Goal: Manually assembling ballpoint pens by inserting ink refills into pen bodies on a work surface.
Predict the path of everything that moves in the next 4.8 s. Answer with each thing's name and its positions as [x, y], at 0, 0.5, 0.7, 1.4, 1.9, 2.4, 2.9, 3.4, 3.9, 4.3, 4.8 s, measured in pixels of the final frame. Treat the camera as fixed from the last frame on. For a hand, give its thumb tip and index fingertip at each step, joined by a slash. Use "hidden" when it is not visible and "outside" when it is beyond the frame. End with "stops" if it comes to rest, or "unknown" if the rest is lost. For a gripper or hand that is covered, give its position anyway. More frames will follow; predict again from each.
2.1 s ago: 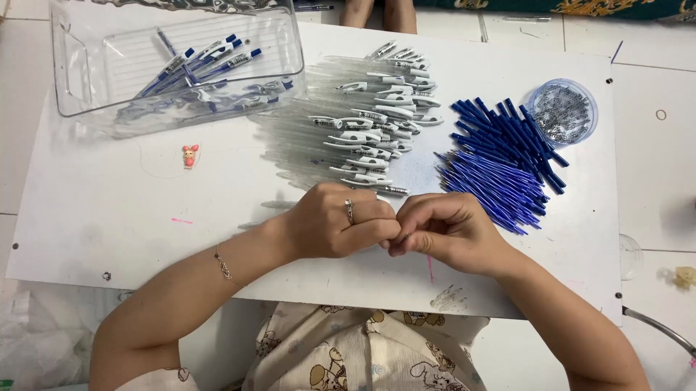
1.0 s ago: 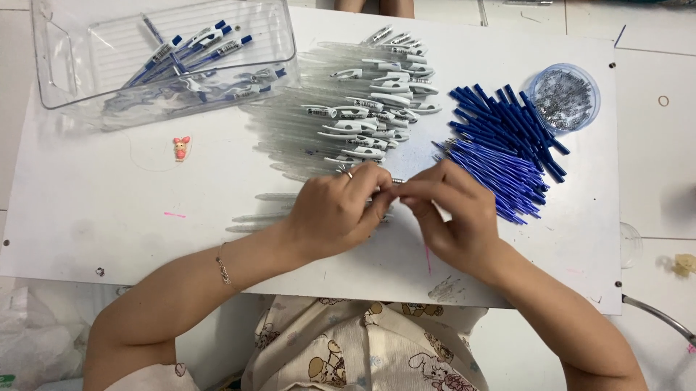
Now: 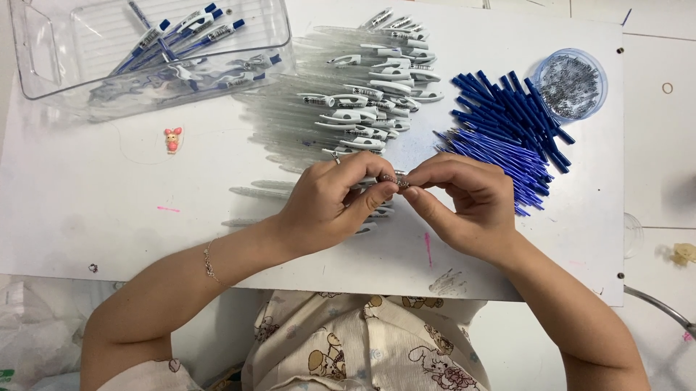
clear pen barrel with white clip: hidden [372, 195] [367, 190] [371, 200] [392, 184] [416, 166] [444, 146] [435, 163] [392, 164] stops
thin blue ink refill: hidden hidden hidden hidden hidden hidden hidden hidden hidden [469, 134] [441, 157]
small metal spring: [401, 182] [407, 204] [405, 197] [393, 187] hidden hidden hidden hidden hidden hidden hidden
left hand: [393, 186]/[391, 187] [397, 202]/[395, 200] [391, 192]/[391, 170] [372, 197]/[383, 175] [357, 188]/[379, 196] [377, 198]/[382, 195] [345, 174]/[375, 180] [386, 185]/[396, 164] [381, 172]/[382, 162] [378, 172]/[380, 162] [380, 174]/[379, 168]
right hand: [408, 192]/[402, 180] [422, 179]/[420, 175] [411, 196]/[409, 200] [397, 192]/[397, 196] [396, 198]/[391, 207] [389, 197]/[383, 189] [512, 137]/[517, 132] [491, 142]/[488, 137] [491, 146]/[489, 141] [489, 130]/[480, 137] [466, 134]/[454, 145]

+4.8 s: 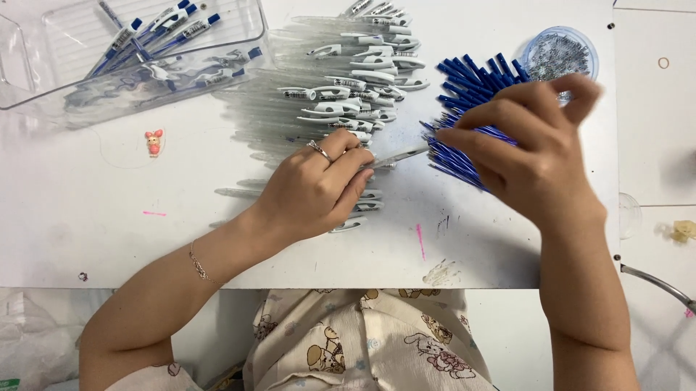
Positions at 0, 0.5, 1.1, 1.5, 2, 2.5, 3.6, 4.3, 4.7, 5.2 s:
clear pen barrel with white clip: [377, 163] [372, 146] [373, 154] [376, 155] [378, 160] [375, 156] hidden [153, 51] stops
clear pen barrel with white clip: hidden hidden hidden hidden hidden hidden hidden [370, 196] [380, 206] [390, 217]
thin blue ink refill: [426, 149] [369, 148] [370, 156] [368, 158] [378, 159] [377, 156] hidden hidden hidden hidden
dark blue pen plunger: hidden hidden [467, 113] [441, 135] [434, 152] [440, 153] hidden [210, 32] stops
left hand: [365, 169]/[365, 163] [361, 158]/[363, 146] [363, 159]/[365, 152] [364, 162]/[366, 153] [357, 153]/[364, 153] [344, 144]/[361, 151] [257, 66]/[253, 56] [366, 162]/[343, 188] [393, 204]/[374, 207] [395, 214]/[386, 208]
right hand: [450, 123]/[438, 135] [480, 119]/[478, 110] [493, 106]/[473, 111] [466, 123]/[455, 124] [451, 143]/[438, 127] [442, 153]/[444, 151] [550, 78]/[549, 73] [427, 173]/[422, 150] [396, 197]/[393, 196] [399, 191]/[394, 195]

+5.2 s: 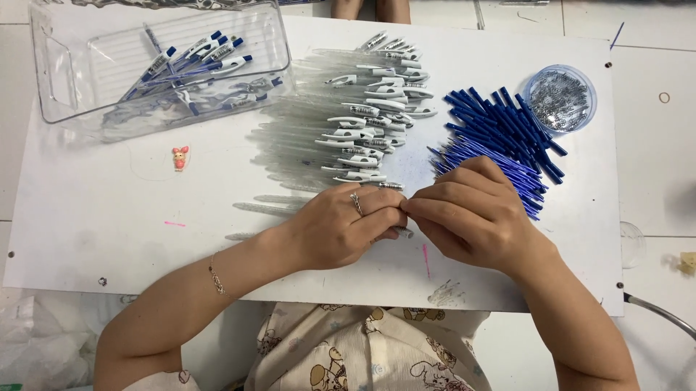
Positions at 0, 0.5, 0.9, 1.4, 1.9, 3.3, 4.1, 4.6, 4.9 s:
clear pen barrel with white clip: [400, 231] [391, 214] [392, 217] hidden hidden [373, 190] [374, 188] [365, 180] [354, 174]
thin blue ink refill: hidden hidden hidden hidden hidden hidden [413, 181] [404, 171] [348, 176]
left hand: [405, 228]/[396, 222] [397, 223]/[399, 210] [399, 218]/[404, 215] [388, 207]/[399, 197] [378, 201]/[398, 203] [378, 198]/[383, 184] [377, 193]/[382, 182] [376, 191]/[380, 173] [365, 181]/[365, 163]
right hand: [409, 206]/[405, 209] [420, 217]/[430, 227] [410, 215]/[414, 221] [456, 188]/[465, 172] [480, 178]/[477, 176] [473, 169]/[472, 173] [443, 164]/[428, 177] [473, 148]/[472, 124] [495, 131]/[496, 121]

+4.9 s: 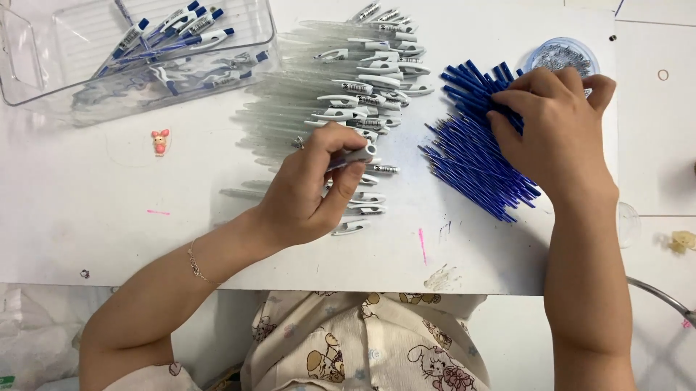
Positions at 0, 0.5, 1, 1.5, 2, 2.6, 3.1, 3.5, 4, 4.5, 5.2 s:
clear pen barrel with white clip: [346, 159] [354, 162] [373, 158] [391, 176] [303, 122] [181, 48] stops
clear pen barrel with white clip: hidden hidden hidden hidden [296, 186] [296, 186] [335, 187] [339, 187] [346, 189] [353, 191] [365, 177]
dark blue pen plunger: hidden hidden [425, 147] hidden hidden [232, 34] stops
left hand: [357, 167]/[357, 147] [358, 170]/[369, 150] [365, 161]/[385, 144] [382, 174]/[399, 164] [238, 73]/[256, 60] [270, 90]/[263, 80] [330, 192]/[320, 183] [317, 181]/[318, 190] [341, 191]/[331, 183] [352, 193]/[346, 186] [365, 180]/[370, 171]
right hand: [494, 112]/[495, 101] [503, 115]/[503, 108] [463, 141]/[446, 143] [421, 173]/[408, 161] [463, 126]/[466, 82] [559, 82]/[556, 76] [580, 56]/[576, 50] [435, 140]/[430, 145] [379, 189]/[379, 187] [379, 190]/[377, 186] [480, 134]/[480, 127]

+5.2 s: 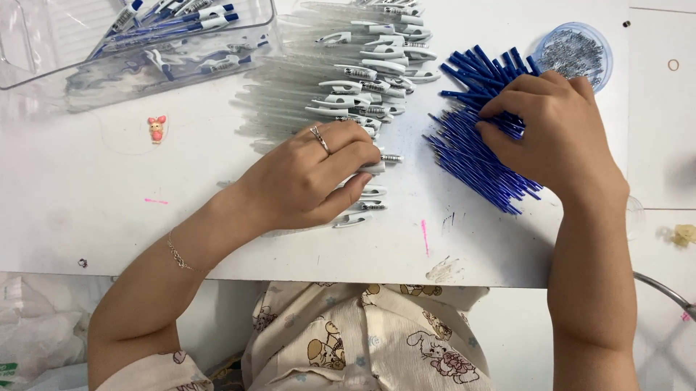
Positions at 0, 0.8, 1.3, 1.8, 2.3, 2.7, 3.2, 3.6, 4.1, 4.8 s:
clear pen barrel with white clip: [368, 168] [369, 171] [372, 160] [372, 159] [373, 160] [370, 153] [368, 150] [370, 156] [375, 162] [385, 170]
thin blue ink refill: hidden [407, 165] [405, 148] hidden hidden hidden hidden hidden hidden hidden
dark blue pen plunger: hidden hidden hidden hidden hidden [435, 113] [416, 141] [414, 144] [405, 155] [347, 89]
left hand: [367, 171]/[373, 162] [369, 173]/[375, 165] [377, 164]/[379, 156] [373, 157]/[377, 155] [372, 157]/[379, 153] [373, 153]/[373, 145] [371, 149]/[369, 144] [373, 153]/[372, 147] [374, 151]/[375, 156] [384, 166]/[388, 168]
right hand: [485, 125]/[486, 117] [422, 159]/[424, 161] [472, 120]/[467, 111] [486, 89]/[486, 93] [480, 94]/[481, 98] [462, 102]/[464, 110] [453, 124]/[445, 140] [450, 132]/[439, 143] [423, 145]/[425, 155] [407, 168]/[400, 167]

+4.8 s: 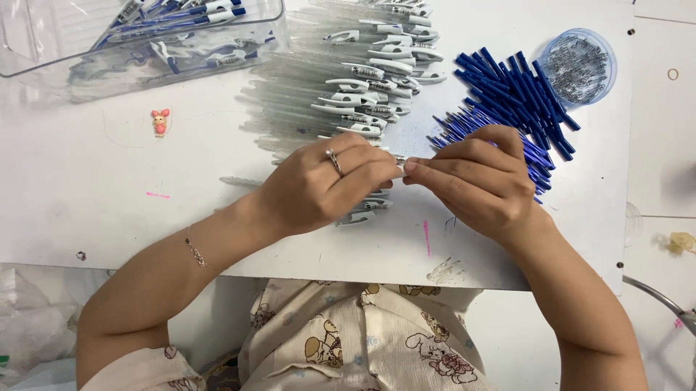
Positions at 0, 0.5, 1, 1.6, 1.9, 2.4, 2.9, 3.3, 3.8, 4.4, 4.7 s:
clear pen barrel with white clip: [394, 171] [299, 42] hidden hidden hidden hidden hidden hidden hidden hidden hidden
clear pen barrel with white clip: hidden [337, 184] [337, 184] [347, 187] [373, 170] [373, 167] [376, 163] [374, 165] [374, 170] [378, 158] [378, 159]
thin blue ink refill: hidden hidden hidden hidden hidden hidden hidden [466, 146] [427, 161] [370, 160] [373, 160]
dark blue pen plunger: [356, 89] [317, 42] hidden hidden hidden hidden hidden hidden hidden hidden hidden
left hand: [392, 167]/[396, 169] [275, 35]/[273, 26] [212, 10]/[207, 3] [331, 183]/[317, 183] [349, 168]/[337, 168] [349, 169]/[340, 166] [351, 163]/[345, 160] [351, 165]/[341, 164] [353, 172]/[343, 170] [355, 158]/[350, 154] [357, 157]/[350, 157]
right hand: [415, 169]/[408, 168] [449, 119]/[469, 83] [562, 74]/[560, 65] [601, 58]/[590, 39] [522, 107]/[516, 112] [449, 148]/[449, 166] [461, 164]/[461, 153] [469, 144]/[468, 147] [441, 150]/[436, 158] [510, 102]/[511, 88] [514, 96]/[510, 92]

